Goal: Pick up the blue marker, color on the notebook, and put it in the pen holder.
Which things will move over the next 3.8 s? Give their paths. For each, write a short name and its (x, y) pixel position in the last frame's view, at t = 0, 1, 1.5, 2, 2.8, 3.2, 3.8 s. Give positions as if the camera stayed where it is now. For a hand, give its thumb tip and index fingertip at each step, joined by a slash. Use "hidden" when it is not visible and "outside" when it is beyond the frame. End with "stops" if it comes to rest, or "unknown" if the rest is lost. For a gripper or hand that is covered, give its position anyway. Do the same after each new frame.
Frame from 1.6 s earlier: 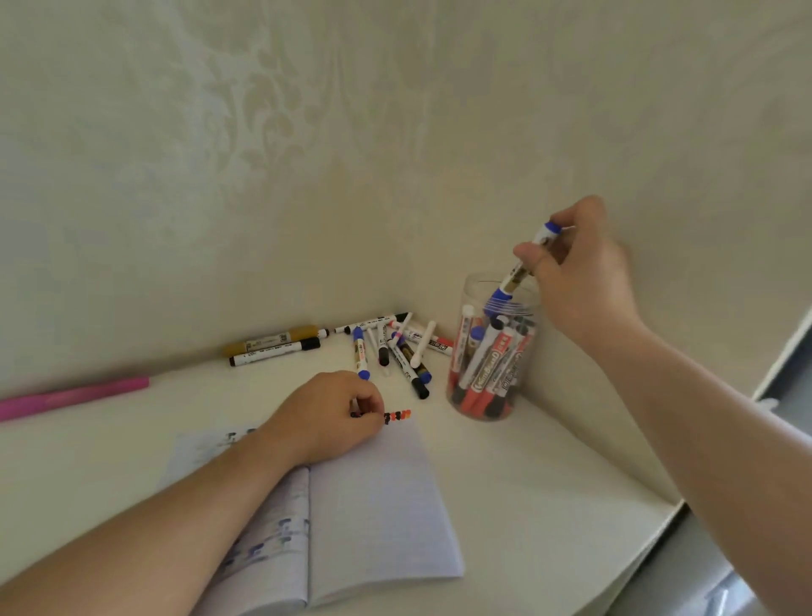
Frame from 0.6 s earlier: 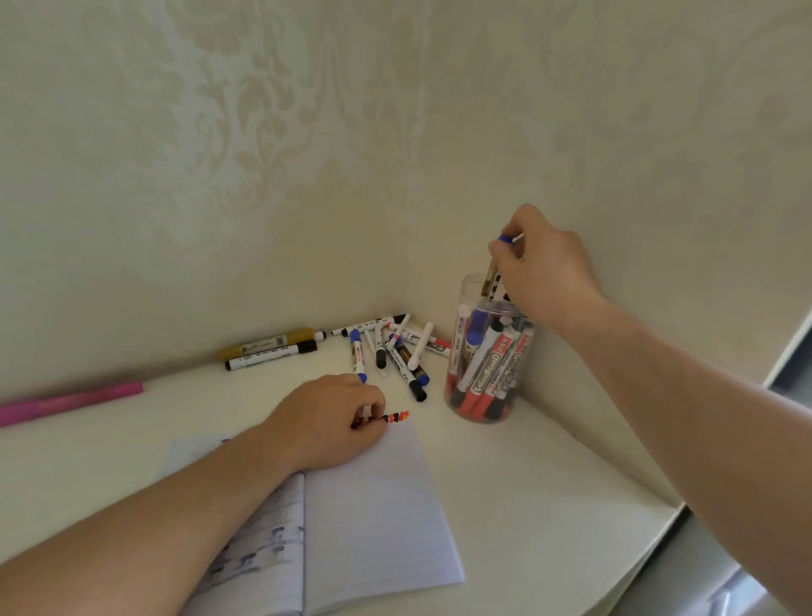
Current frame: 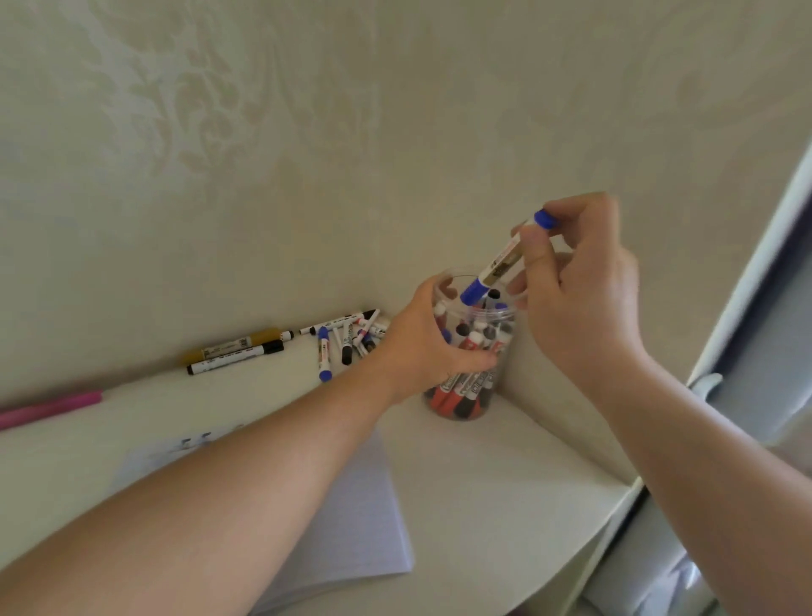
clear plastic pen holder jar: (469, 347) (485, 363) (481, 357) (470, 365) (468, 366) (468, 368) (501, 357)
blue-capped marker: (507, 258) (493, 334) (471, 349) (470, 342) (478, 357) hidden hidden
left hand: (500, 364)/(460, 277) (490, 397)/(463, 302) (491, 406)/(463, 308) (489, 422)/(480, 318) (484, 426)/(484, 320) (487, 433)/(489, 322) (482, 407)/(489, 332)
right hand: (536, 226)/(548, 218) (520, 342)/(531, 338) (487, 352)/(499, 362) (495, 370)/(475, 348) (491, 384)/(485, 386) (493, 395)/(481, 380) (431, 415)/(440, 389)

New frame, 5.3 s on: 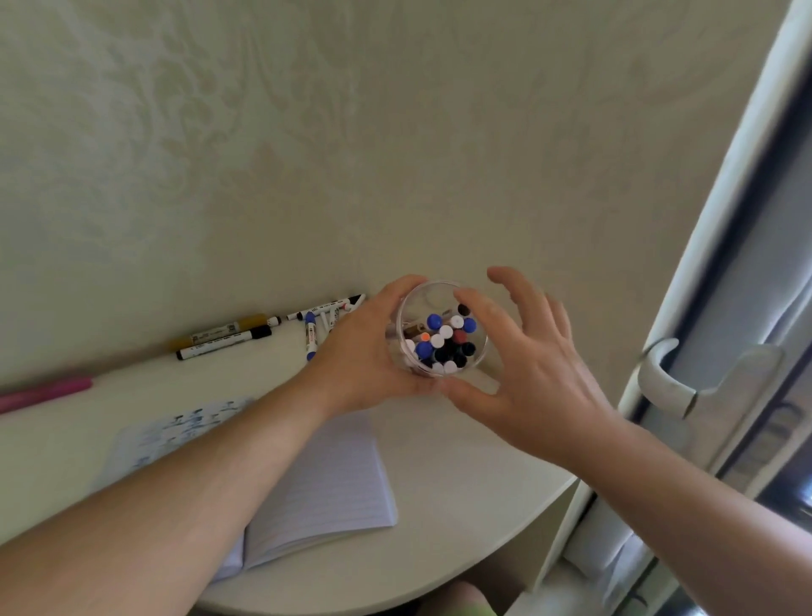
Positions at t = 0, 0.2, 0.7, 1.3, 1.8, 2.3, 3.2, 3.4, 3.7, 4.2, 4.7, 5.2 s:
clear plastic pen holder jar: (440, 330) (448, 322) (428, 333) (420, 303) stops
blue-capped marker: (311, 335) (311, 335) (310, 334) (277, 315) (283, 336) (277, 325) (293, 302) (330, 333) (330, 346) (341, 346) stops
left hand: (437, 384)/(431, 284) (448, 372)/(433, 272) (323, 339)/(323, 336) (277, 332)/(277, 330) (233, 304)/(260, 332) (293, 352)/(288, 353) (294, 405)/(303, 362) (298, 421)/(313, 384) (295, 421)/(314, 384) stops
right hand: (444, 381)/(459, 294) (413, 351)/(447, 260) (404, 289)/(399, 256) (363, 301)/(360, 294) (282, 341)/(295, 340) (277, 334)/(301, 339) (322, 324)/(332, 328) (331, 369)/(343, 362) (327, 370)/(347, 365) (354, 370)/(369, 372) stops

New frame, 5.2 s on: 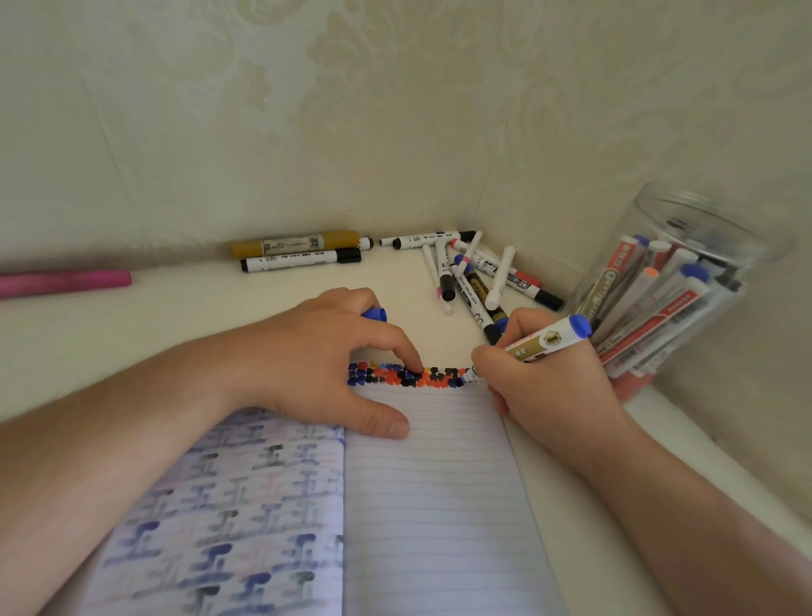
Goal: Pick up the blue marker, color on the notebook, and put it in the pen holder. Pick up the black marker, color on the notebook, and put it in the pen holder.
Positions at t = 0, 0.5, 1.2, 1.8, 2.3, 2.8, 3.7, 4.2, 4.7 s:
blue-capped marker: (533, 347) (547, 339) (484, 320) (444, 319) outside (680, 236) hidden hidden hidden
black-capped whiteboard marker: (475, 305) (475, 305) (475, 305) (475, 305) (475, 305) (475, 305) (482, 311) (397, 240) (476, 275)
left hand: (413, 434)/(433, 366) (418, 390)/(417, 318) (399, 326)/(412, 302) (384, 295)/(399, 312) (410, 326)/(433, 310) (412, 328)/(426, 331) (406, 332)/(418, 333) (400, 268)/(414, 278) (408, 293)/(399, 318)
right hand: (481, 354)/(510, 366) (482, 339)/(515, 350) (503, 321)/(470, 308) (459, 329)/(449, 320) outside (676, 173)/(700, 225) (504, 316)/(516, 312) (381, 292)/(426, 295) (412, 247)/(405, 253)

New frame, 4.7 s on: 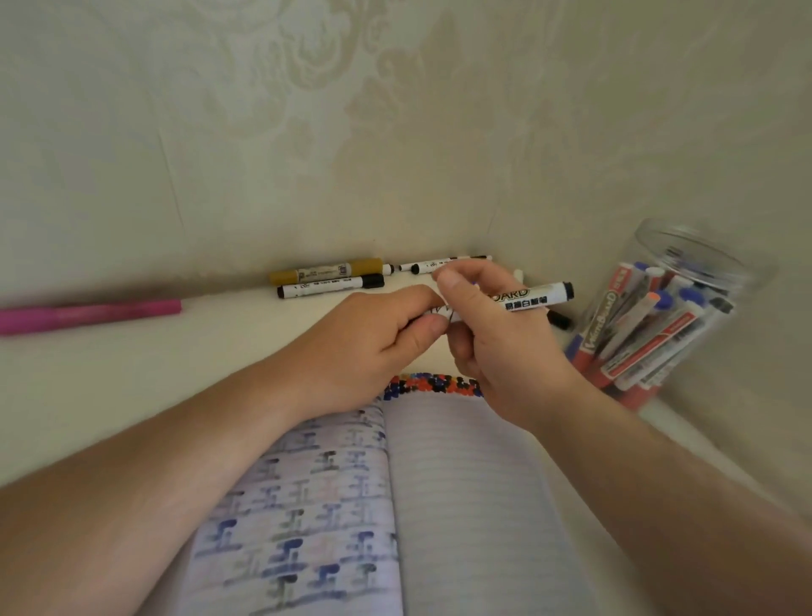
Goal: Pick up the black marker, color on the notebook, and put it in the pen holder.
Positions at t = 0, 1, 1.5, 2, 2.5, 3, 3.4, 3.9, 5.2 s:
black-capped whiteboard marker: (501, 301) (495, 322) (594, 361) (579, 364) (577, 374) (575, 375) (576, 376) (599, 371) (498, 363)
left hand: (443, 318)/(432, 340) (455, 347)/(449, 320) (439, 370)/(457, 362) (444, 419)/(458, 403) (443, 424)/(455, 405) (442, 424)/(455, 404) (443, 423)/(456, 403) (448, 399)/(459, 392) (423, 342)/(420, 355)
right hand: (444, 277)/(437, 282) (439, 303)/(474, 329) (510, 364)/(535, 373) (519, 375)/(549, 386) (516, 384)/(542, 394) (515, 388)/(545, 397) (516, 387)/(545, 397) (515, 367)/(550, 376) (515, 363)/(534, 362)

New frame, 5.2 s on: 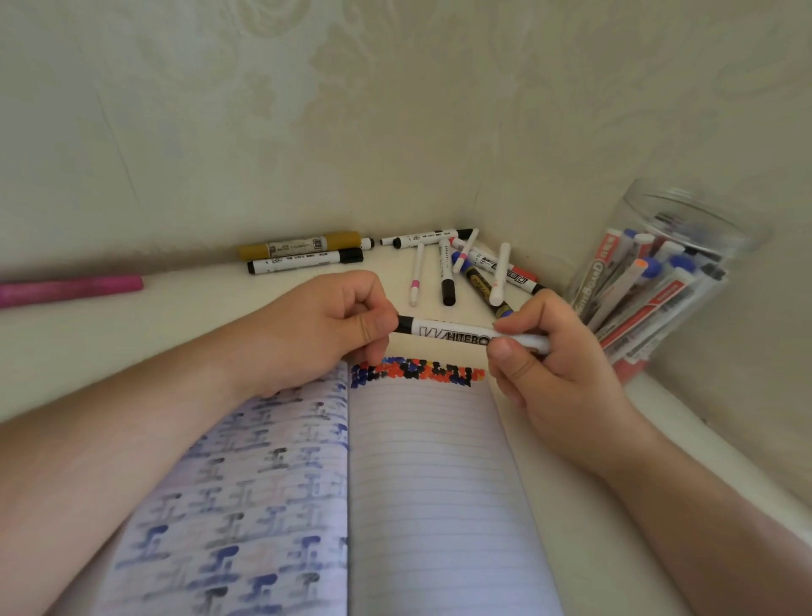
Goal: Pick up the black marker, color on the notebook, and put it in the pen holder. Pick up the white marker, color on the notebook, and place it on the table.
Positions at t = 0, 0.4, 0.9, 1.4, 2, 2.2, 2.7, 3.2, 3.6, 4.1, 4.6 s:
black-capped whiteboard marker: (467, 335) (503, 305) (740, 186) (622, 269) (617, 285) stops
white marker: (500, 273) (500, 273) (500, 273) (500, 273) (503, 252) (494, 263) (463, 298) (471, 293) (482, 309) (606, 321) (575, 349)
left hand: (395, 317)/(392, 331) (421, 325)/(425, 302) (426, 367)/(430, 337) (423, 366)/(427, 349) (421, 370)/(423, 354) (421, 367)/(422, 353) (408, 302)/(426, 298) (408, 304)/(421, 308) (428, 322)/(424, 329) (424, 410)/(438, 358) (427, 421)/(442, 372)
right hand: (491, 337)/(509, 335) (520, 314)/(548, 307) (787, 142)/outside (624, 229)/(645, 212) (492, 290)/(489, 273) (500, 277)/(497, 284) (461, 279)/(473, 289) (480, 264)/(466, 287) (431, 298)/(453, 310) (504, 339)/(521, 342) (498, 359)/(529, 377)

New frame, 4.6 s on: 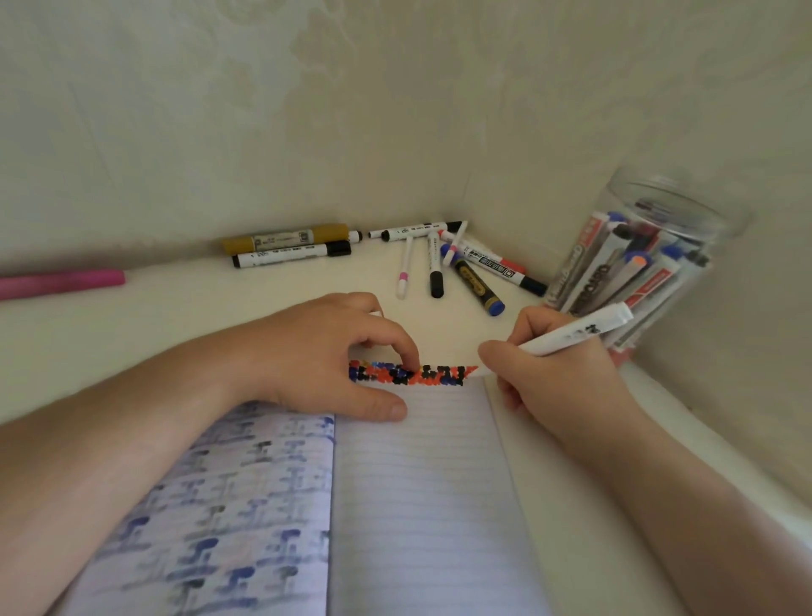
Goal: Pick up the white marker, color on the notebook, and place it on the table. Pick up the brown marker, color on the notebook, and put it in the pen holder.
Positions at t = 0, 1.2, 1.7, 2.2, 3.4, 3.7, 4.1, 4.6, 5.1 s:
white marker: (561, 338) (553, 339) (580, 326) (465, 266) (367, 281) (104, 292) outside outside outside
yellowish-brown marker: (285, 239) (285, 239) (285, 239) (285, 239) (285, 239) (285, 239) (285, 239) (285, 239) (302, 215)
left hand: (413, 411)/(429, 363) (412, 412)/(429, 364) (381, 321)/(402, 280) (355, 278)/(369, 273) (320, 275)/(333, 263) (34, 328)/(38, 317) outside (239, 283)/(251, 242) (276, 226)/(285, 203)
right hand: (485, 350)/(516, 367) (483, 356)/(513, 369) (473, 339)/(517, 348) (450, 265)/(441, 258) (377, 300)/(391, 268) (397, 289)/(396, 289) (411, 287)/(405, 299) (415, 281)/(408, 293) (404, 286)/(397, 278)

